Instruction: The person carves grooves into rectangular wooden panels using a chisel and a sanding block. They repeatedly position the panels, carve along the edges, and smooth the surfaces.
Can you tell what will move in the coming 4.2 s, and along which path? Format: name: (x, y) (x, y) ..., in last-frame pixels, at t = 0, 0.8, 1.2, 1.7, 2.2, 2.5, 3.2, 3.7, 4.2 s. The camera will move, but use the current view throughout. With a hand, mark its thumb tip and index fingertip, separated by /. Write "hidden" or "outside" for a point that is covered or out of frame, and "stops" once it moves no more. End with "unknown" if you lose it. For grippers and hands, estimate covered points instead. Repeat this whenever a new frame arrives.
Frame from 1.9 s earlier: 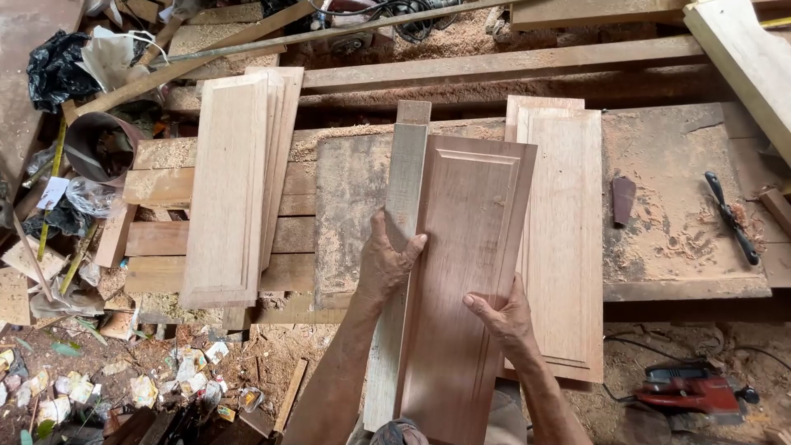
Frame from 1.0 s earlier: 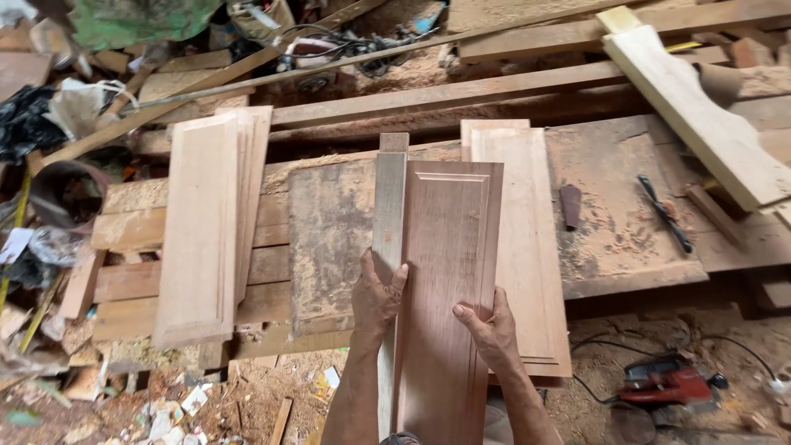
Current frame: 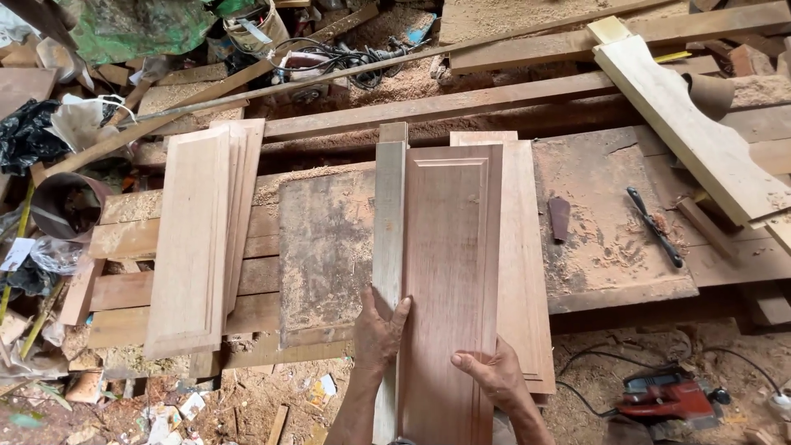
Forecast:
reddish wooden raised panel: (450, 297) (510, 321) (483, 302) (446, 282) (448, 301) (466, 269) (507, 246) (530, 241) (531, 240)
narrow pale wooden rail: (388, 284) (338, 268) (344, 255) stops
left hand: (408, 302)/(376, 289) (354, 260)/(330, 262) (448, 267)/(447, 269) (423, 244)/(411, 273) (475, 266)/(444, 275) (522, 244)/(488, 237) (538, 247)/(520, 219) (534, 268)/(500, 236) (418, 383)/(425, 368)
right hand: (453, 359)/(469, 341) (527, 347)/(531, 331) (495, 336)/(505, 326) (468, 340)/(469, 331) (641, 295)/(665, 288) (615, 315)/(611, 315) (597, 352)/(592, 353) unknown

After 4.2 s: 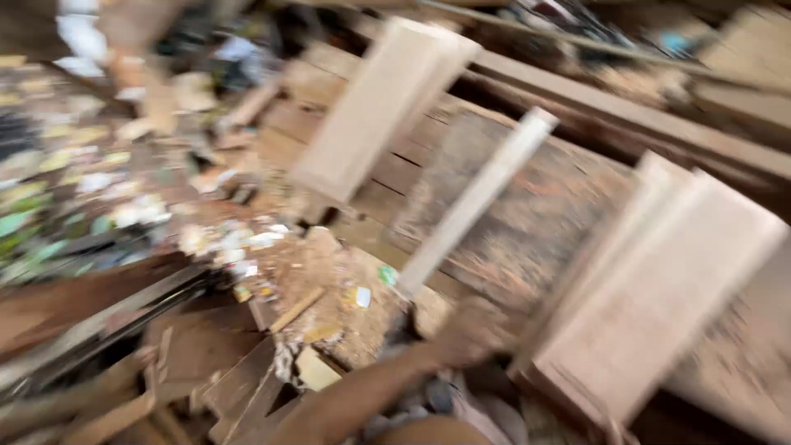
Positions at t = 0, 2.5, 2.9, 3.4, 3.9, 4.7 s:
left hand: (499, 343)/(509, 337) (395, 373)/(410, 351) (283, 354)/(274, 356) (376, 317)/(377, 298) (371, 313)/(373, 296) (390, 346)/(399, 334)

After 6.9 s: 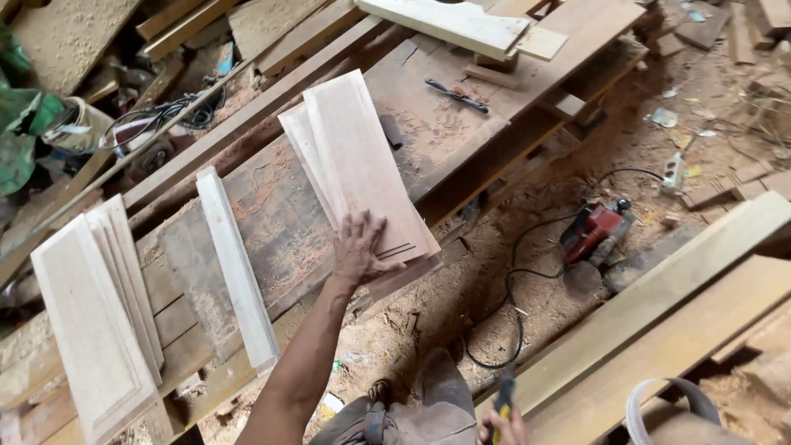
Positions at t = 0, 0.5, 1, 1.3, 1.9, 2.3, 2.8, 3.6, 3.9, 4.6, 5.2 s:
chisel with yellow and black handle: (504, 396) (482, 299) (477, 296) (476, 296) (478, 296) (479, 297) (472, 291) (471, 292) (460, 269) (474, 290) (473, 284)
left hand: (404, 269)/(383, 216) (412, 206)/(384, 182) (408, 205)/(387, 187) stops
right hand: (490, 412)/(494, 398) (487, 324)/(495, 299) (480, 317)/(483, 292) (481, 318)/(483, 290) (481, 314)/(484, 288) (483, 315)/(485, 288) (477, 312)/(479, 286) (477, 312)/(477, 286) (467, 293)/(467, 267) (478, 307)/(478, 280) (477, 302)/(478, 274)

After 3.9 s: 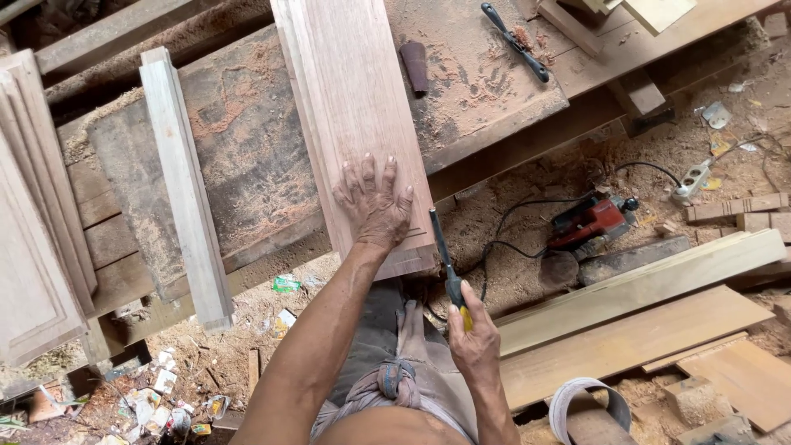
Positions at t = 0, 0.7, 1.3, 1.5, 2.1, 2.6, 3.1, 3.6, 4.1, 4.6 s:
chisel with yellow and black handle: (452, 282) (459, 306) (459, 299) (459, 300) (453, 282) (455, 290) (446, 249) (450, 238) (455, 154) (448, 169)
left hand: (411, 194)/(392, 163) (411, 193)/(394, 161) (411, 193)/(395, 161) (413, 195)/(394, 162) (411, 193)/(393, 159) (411, 192)/(393, 158) (410, 192)/(393, 158) (401, 184)/(386, 152) (396, 157)/(374, 125) (396, 159)/(374, 125)
right hand: (453, 315)/(462, 287) (461, 338)/(469, 307) (461, 329)/(471, 297) (463, 333)/(470, 302) (457, 311)/(463, 282) (458, 319)/(465, 288) (448, 278)/(457, 250) (452, 307)/(462, 236) (425, 137)/(435, 147) (421, 151)/(432, 164)

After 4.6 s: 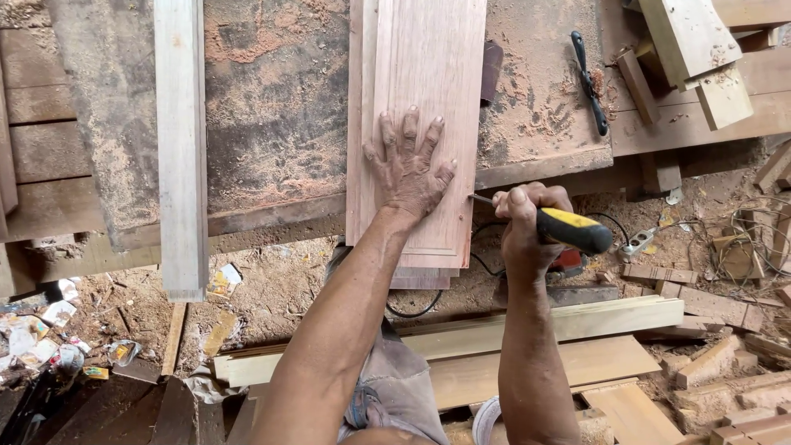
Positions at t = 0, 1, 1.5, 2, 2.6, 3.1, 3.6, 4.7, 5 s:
chisel with yellow and black handle: (541, 220) (555, 276) (550, 215) (537, 288) (572, 317) (604, 350) (608, 371) (606, 414) (548, 395)
left hand: (448, 168)/(438, 124) (448, 168)/(438, 125) (449, 168)/(440, 124) (448, 167)/(438, 124) (502, 291)/(498, 272) (506, 294)/(509, 286) (525, 314)/(522, 323) (558, 345)/(561, 346) (539, 313)/(543, 326)
right hand: (517, 190)/(522, 207) (547, 244)/(546, 262) (552, 178)/(548, 200) (524, 259)/(526, 277) (622, 313)/(593, 315) (664, 357)/(630, 351) (665, 378)/(636, 368) (662, 438)/(633, 424) outside/(560, 425)

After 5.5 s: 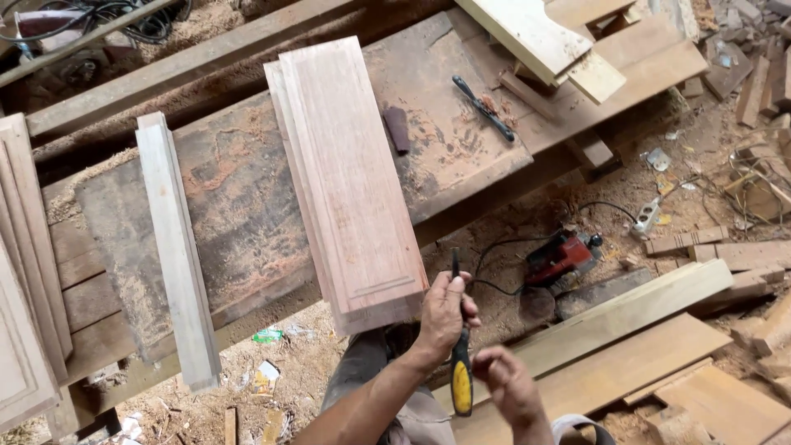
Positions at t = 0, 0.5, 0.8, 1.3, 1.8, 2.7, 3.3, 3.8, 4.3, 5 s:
chisel with yellow and black handle: (460, 340) (430, 291) (451, 283) (470, 272) (463, 272) (460, 262) (460, 256) stops
small maroon sanding block: (397, 130) (397, 130) (422, 120) (465, 201) (461, 193) (460, 193) (465, 167) (463, 186) stops
left hand: (459, 278)/(471, 280) (427, 240)/(439, 231) (445, 233)/(459, 231) (460, 215)/(470, 219) (453, 212)/(462, 215) stops
right hand: (488, 363)/(479, 361) (392, 139)/(405, 129) (432, 131)/(434, 127) (477, 203)/(479, 179) (455, 194)/(463, 180) (454, 192)/(462, 181) (459, 167)/(466, 156) (459, 188)/(466, 179) (456, 181)/(462, 171) (458, 183)/(467, 167)

